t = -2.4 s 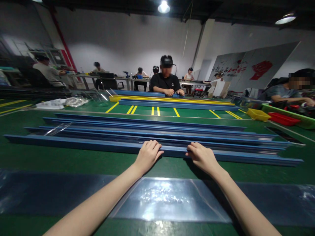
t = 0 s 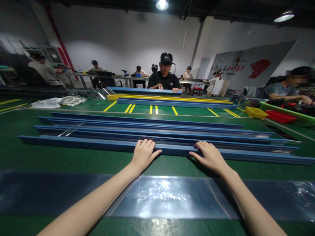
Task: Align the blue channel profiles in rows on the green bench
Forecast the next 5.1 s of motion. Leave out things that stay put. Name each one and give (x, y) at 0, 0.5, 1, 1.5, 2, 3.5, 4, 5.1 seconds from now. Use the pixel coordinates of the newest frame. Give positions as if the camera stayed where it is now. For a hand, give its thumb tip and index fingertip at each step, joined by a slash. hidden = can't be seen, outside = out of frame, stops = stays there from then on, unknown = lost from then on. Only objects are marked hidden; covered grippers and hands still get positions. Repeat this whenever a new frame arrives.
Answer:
long blue channel profile: (171, 148) (171, 148) (172, 148) (172, 148) (171, 148) (180, 149) (179, 149) (174, 149)
right hand: (190, 152)/(195, 151) (187, 150)/(189, 151) (187, 150)/(190, 152) (187, 150)/(190, 152) (188, 150)/(190, 151) (198, 152)/(205, 153) (188, 153)/(190, 152) (188, 152)/(193, 156)

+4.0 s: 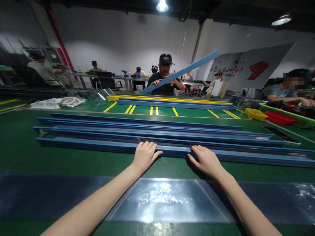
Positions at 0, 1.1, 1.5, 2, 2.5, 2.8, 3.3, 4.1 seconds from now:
long blue channel profile: (180, 151) (175, 151) (170, 151) (166, 150) (182, 153) (184, 153) (183, 157) (179, 155)
left hand: (162, 151)/(155, 150) (163, 153)/(155, 152) (162, 153)/(155, 152) (163, 154)/(155, 151) (151, 152)/(146, 149) (145, 151)/(140, 149) (146, 155)/(142, 154) (143, 158)/(141, 152)
right hand: (189, 154)/(191, 154) (189, 154)/(194, 157) (181, 152)/(184, 151) (170, 153)/(169, 153) (171, 152)/(169, 152) (168, 151)/(169, 152) (172, 154)/(172, 156) (183, 154)/(183, 158)

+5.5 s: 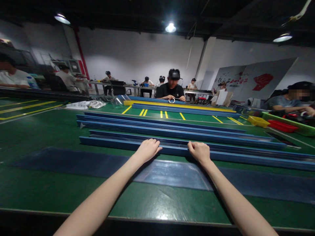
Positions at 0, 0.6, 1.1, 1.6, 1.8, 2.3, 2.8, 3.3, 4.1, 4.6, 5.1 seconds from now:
long blue channel profile: (190, 149) (189, 149) (188, 150) (188, 150) (189, 150) (189, 151) (195, 153) (195, 153) (195, 153) (202, 154) (203, 155)
right hand: (189, 142)/(191, 149) (190, 142)/(191, 149) (189, 142)/(192, 150) (183, 145)/(187, 150) (178, 149)/(180, 149) (182, 150)/(184, 152) (192, 153)/(197, 156) (181, 154)/(186, 155) (180, 153)/(185, 157) (190, 153)/(196, 157) (183, 154)/(188, 154)

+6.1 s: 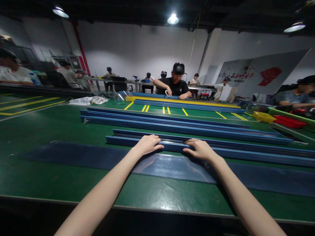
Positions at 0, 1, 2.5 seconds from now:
left hand: (163, 147)/(158, 145) (164, 146)/(158, 146) (147, 149)/(142, 146)

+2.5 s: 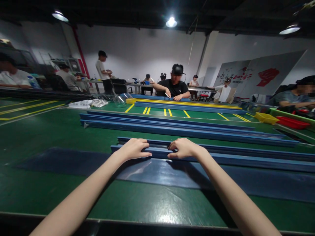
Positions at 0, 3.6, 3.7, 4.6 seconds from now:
long blue channel profile: (213, 155) (204, 157) stops
left hand: (151, 155)/(145, 151) (136, 150)/(136, 148) stops

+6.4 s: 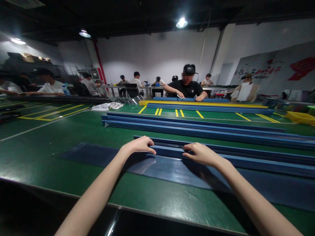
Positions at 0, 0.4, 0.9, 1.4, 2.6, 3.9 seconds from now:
long blue channel profile: (225, 159) (235, 158) (240, 159) (215, 154) (195, 148) (193, 141)
left hand: (156, 153)/(153, 150) (185, 157)/(184, 152) (201, 159)/(197, 154) (183, 149)/(180, 148) (187, 147)/(183, 147) (163, 130)/(160, 135)
right hand: (183, 154)/(184, 155) (228, 159)/(226, 160) (227, 157)/(223, 158) (203, 153)/(202, 150) (206, 151)/(206, 148) (209, 133)/(212, 142)

